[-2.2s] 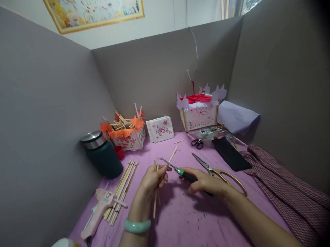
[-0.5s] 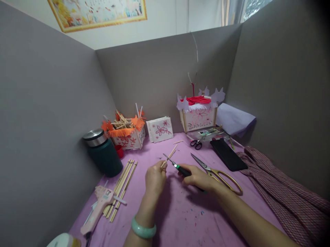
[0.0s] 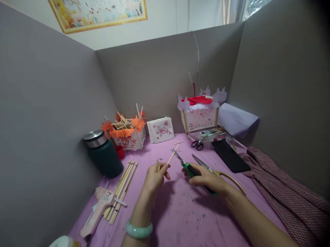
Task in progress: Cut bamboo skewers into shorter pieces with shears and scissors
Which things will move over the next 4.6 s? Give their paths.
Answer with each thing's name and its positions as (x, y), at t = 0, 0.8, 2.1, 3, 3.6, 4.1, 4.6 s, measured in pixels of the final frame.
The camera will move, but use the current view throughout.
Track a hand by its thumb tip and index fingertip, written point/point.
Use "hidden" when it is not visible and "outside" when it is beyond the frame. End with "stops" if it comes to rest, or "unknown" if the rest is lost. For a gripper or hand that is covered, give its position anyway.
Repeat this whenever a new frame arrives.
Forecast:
green-handled pruning shears: (189, 169) (188, 172) (183, 175) (184, 176) (185, 173) (183, 175) (183, 176)
left hand: (169, 164)/(170, 167) (169, 163)/(169, 165) (166, 160)/(168, 161) (166, 161)/(168, 166) (164, 159)/(167, 161) stops
right hand: (191, 181)/(182, 167) (195, 179)/(180, 172) (188, 186)/(178, 161) (190, 187)/(178, 166) stops

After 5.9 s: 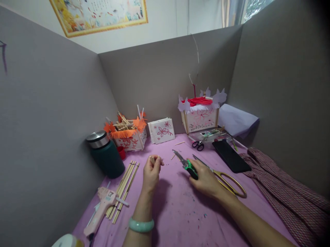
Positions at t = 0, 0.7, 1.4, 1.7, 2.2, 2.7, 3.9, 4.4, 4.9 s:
green-handled pruning shears: (188, 165) (192, 171) stops
small bunch of bamboo skewers: (154, 162) (159, 168) (171, 172) (174, 170) (176, 172) (173, 170) (159, 170) stops
left hand: (161, 158)/(160, 160) (165, 162)/(163, 162) (179, 168)/(180, 166) (178, 166)/(180, 163) (178, 165)/(181, 164) (175, 163)/(180, 161) (162, 159)/(167, 164) (162, 165)/(170, 171) unknown
right hand: (190, 176)/(186, 161) (187, 172)/(194, 165) (176, 187)/(176, 190) (176, 184)/(174, 184) (176, 183)/(173, 185) (176, 183)/(173, 184) (171, 161)/(170, 166) (127, 119)/(125, 120) (118, 103)/(118, 104)

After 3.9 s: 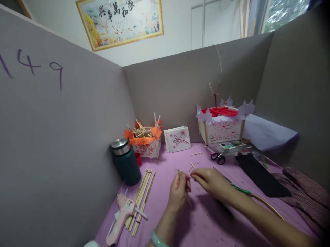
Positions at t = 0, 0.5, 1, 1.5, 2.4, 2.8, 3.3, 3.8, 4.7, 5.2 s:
small bunch of bamboo skewers: (183, 185) (184, 181) (182, 182) (180, 183) (190, 185) (189, 186) (185, 182) (186, 182) (187, 185) (183, 186)
long bamboo skewer: hidden hidden (140, 114) (198, 150) (219, 164) (194, 174) (199, 186) (213, 185) (193, 178) (189, 177)
left hand: (186, 173)/(190, 179) (185, 179)/(193, 186) unknown
right hand: (193, 175)/(192, 180) (146, 127)/(145, 128) (140, 112)/(139, 113) (204, 129)/(207, 134) (212, 171)/(208, 172) (193, 188)/(193, 196) (199, 187)/(193, 172) (211, 177)/(205, 178) (194, 190)/(195, 198) (192, 194)/(191, 198)

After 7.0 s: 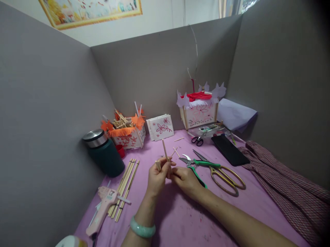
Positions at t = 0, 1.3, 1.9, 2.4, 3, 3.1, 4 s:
green-handled pruning shears: (197, 166) (194, 166) (201, 163) (199, 164) (192, 161) (191, 161) (189, 163)
long bamboo skewer: (166, 156) (168, 161) (170, 162) (172, 161) stops
left hand: (170, 162)/(171, 158) (171, 161)/(170, 160) (172, 163)/(174, 161) (174, 162)/(175, 162) (175, 161)/(179, 167) stops
right hand: (168, 175)/(167, 179) (198, 173)/(191, 158) (201, 173)/(195, 164) (203, 178)/(193, 159) (210, 172)/(189, 155) stops

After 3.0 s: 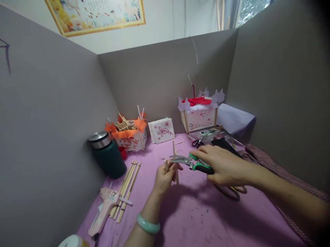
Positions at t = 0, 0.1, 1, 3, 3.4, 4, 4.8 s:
green-handled pruning shears: (194, 163) (193, 163) (191, 164) (184, 174) stops
small bunch of bamboo skewers: (167, 167) (167, 167) (167, 169) (157, 182) (162, 168) (156, 183) (156, 183)
long bamboo skewer: (176, 162) (176, 162) (176, 163) (169, 164) (170, 160) (168, 165) (168, 166)
left hand: (177, 162)/(181, 169) (177, 162)/(181, 169) (178, 163)/(182, 170) (171, 167)/(173, 171) (168, 165)/(168, 168) (169, 166)/(171, 172) (169, 166)/(171, 171)
right hand: (210, 173)/(191, 157) (210, 173)/(190, 157) (210, 174)/(189, 158) (194, 189)/(180, 180) (190, 186)/(179, 178) (193, 190)/(179, 178) (193, 189)/(179, 179)

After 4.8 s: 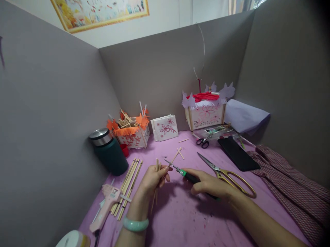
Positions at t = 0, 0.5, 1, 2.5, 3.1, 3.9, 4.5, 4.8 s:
green-handled pruning shears: (187, 175) (185, 174) hidden (192, 171) (188, 176) (192, 169) (185, 174) (184, 175)
small bunch of bamboo skewers: (156, 183) (160, 168) (158, 181) (157, 169) (156, 176) (156, 176) (156, 167) (157, 167)
long bamboo skewer: (170, 165) (170, 161) (171, 164) (169, 163) (162, 171) (159, 162) hidden hidden
left hand: (171, 166)/(172, 171) (169, 166)/(168, 169) (171, 165)/(172, 170) (169, 166)/(170, 163) (165, 160)/(170, 161) (161, 156)/(162, 155) (167, 161)/(169, 162) (167, 162)/(169, 161)

